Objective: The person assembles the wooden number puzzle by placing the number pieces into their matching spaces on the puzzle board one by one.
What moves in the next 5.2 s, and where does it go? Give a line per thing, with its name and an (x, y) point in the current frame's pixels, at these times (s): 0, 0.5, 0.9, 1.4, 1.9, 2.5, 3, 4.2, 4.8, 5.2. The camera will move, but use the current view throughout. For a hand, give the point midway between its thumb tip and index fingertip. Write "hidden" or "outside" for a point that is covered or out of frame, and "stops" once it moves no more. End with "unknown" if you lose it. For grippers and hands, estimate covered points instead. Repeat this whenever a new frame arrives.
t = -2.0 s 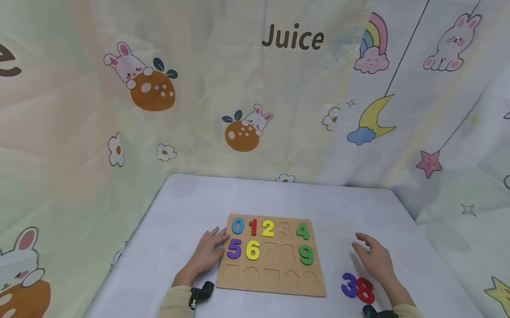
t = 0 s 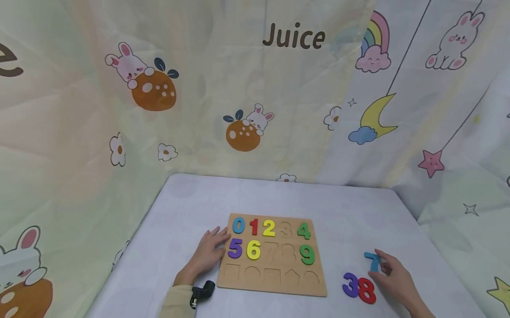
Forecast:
blue number 7 piece: (374, 261) (370, 255) (356, 248) (334, 242) (317, 238) (304, 245) (300, 243) (286, 246) (276, 250) (276, 252)
right hand: (376, 263) (371, 258) (356, 251) (335, 244) (318, 240) (305, 246) (301, 245) (285, 248) (275, 253) (276, 254)

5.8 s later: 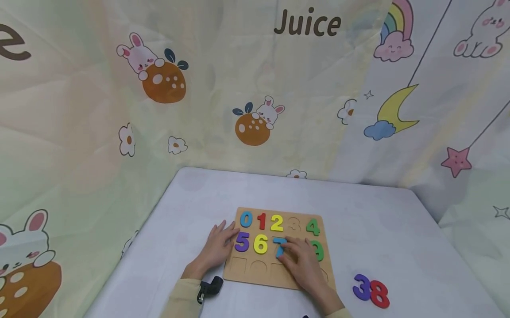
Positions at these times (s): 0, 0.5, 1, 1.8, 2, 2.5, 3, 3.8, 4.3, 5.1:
right hand: (281, 253) (281, 251) (280, 253) (300, 243) (309, 243) (338, 246) (367, 257) (365, 287) (363, 289) (359, 282)

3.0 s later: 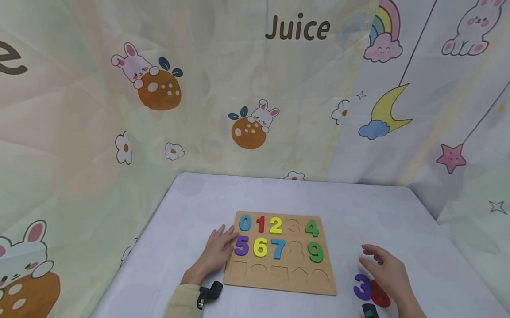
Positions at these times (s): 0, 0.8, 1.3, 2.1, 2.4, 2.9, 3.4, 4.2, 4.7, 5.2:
purple number 3 piece: (363, 286) (362, 286) (362, 284) (358, 279) (356, 271) (353, 267) (337, 255) (313, 242) (309, 234) (302, 230)
right hand: (366, 256) (364, 286) (363, 289) (359, 282) (358, 275) (352, 268) (337, 255) (313, 242) (308, 235) (301, 231)

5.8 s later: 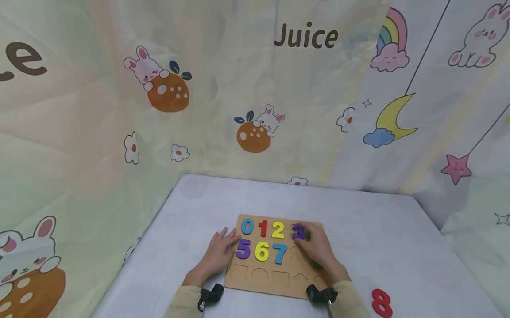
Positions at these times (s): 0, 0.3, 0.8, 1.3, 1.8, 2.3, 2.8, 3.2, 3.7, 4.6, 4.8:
red number 8 piece: (382, 303) (382, 303) (382, 303) (382, 303) (382, 303) (382, 303) (382, 303) (382, 303) (381, 300) (370, 272) (366, 266)
right hand: (299, 233) (296, 234) (296, 234) (297, 233) (309, 238) (334, 248) (365, 272) (371, 296) (380, 305) (370, 274) (368, 269)

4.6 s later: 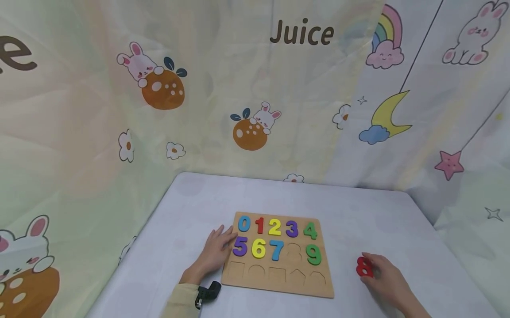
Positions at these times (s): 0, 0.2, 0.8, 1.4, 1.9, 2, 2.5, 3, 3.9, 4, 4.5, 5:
red number 8 piece: (365, 268) (362, 262) (342, 248) (319, 243) (307, 249) (303, 251) (298, 252) (295, 252) stops
right hand: (365, 269) (363, 265) (343, 248) (322, 245) (307, 250) (302, 252) (297, 255) (296, 259) (295, 260) (295, 260) (296, 259) (301, 251)

